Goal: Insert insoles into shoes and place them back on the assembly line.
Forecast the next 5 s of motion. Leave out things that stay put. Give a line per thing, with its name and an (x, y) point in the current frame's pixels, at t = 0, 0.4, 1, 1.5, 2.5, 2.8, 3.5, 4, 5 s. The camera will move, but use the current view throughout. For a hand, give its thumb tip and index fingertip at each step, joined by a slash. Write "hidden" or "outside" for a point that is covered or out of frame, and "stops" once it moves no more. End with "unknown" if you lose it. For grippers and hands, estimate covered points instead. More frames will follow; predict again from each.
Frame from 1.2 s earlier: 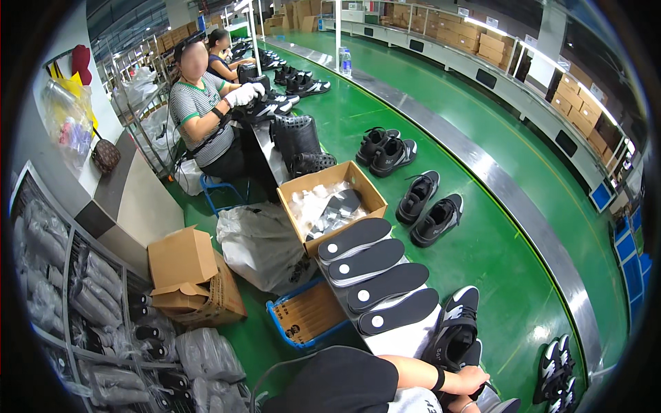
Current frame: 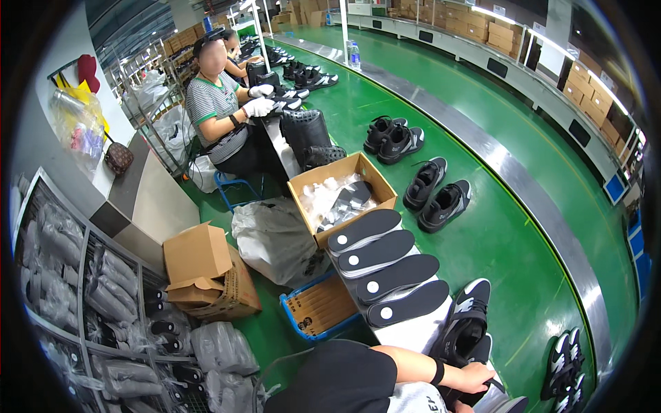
black and grey strap sneaker: (475, 367) (464, 367) hidden hidden (462, 373) (468, 374) (466, 380) (482, 370) (463, 376)
left hand: (483, 388)/(487, 378) (480, 383)/(481, 375) (470, 371)/(475, 361) (477, 372)/(484, 363) (480, 381)/(482, 376) (482, 380)/(484, 376) (482, 380)/(484, 376) (481, 362)/(484, 357) (453, 359)/(461, 337)
right hand: (443, 411)/(452, 401) (439, 412)/(446, 403) outside/(457, 411) (444, 394)/(452, 390) (434, 401)/(449, 393) (476, 384)/(473, 383) (480, 404)/(476, 401) (499, 397)/(493, 398) (481, 384)/(484, 377)

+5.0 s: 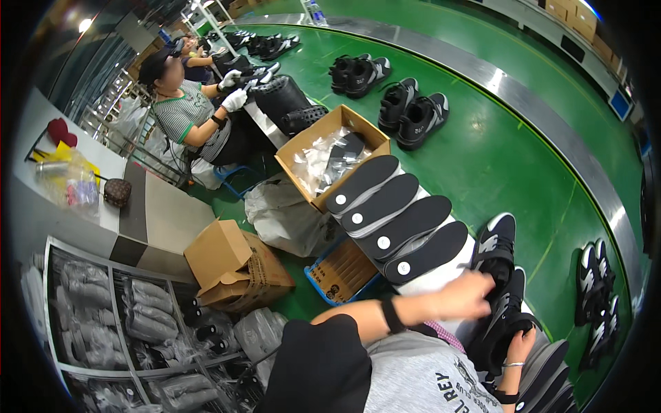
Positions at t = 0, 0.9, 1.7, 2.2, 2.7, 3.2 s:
black and grey strap sneaker: (501, 324) (499, 323) (498, 311) (500, 318) (508, 301) (512, 297)
black and grey strap sneaker: (493, 256) (493, 256) (493, 256) (493, 256) (488, 275) (493, 282)
left hand: (485, 312)/(490, 286) (506, 335)/(523, 315) (518, 309)/(520, 302) (509, 317)/(513, 299) (489, 294)/(497, 283) (505, 277)/(503, 277)
right hand: (519, 332)/(522, 323) (513, 325)/(515, 323) (506, 338)/(517, 329) (468, 361)/(472, 358) (480, 317)/(477, 329) (479, 321)/(482, 326)

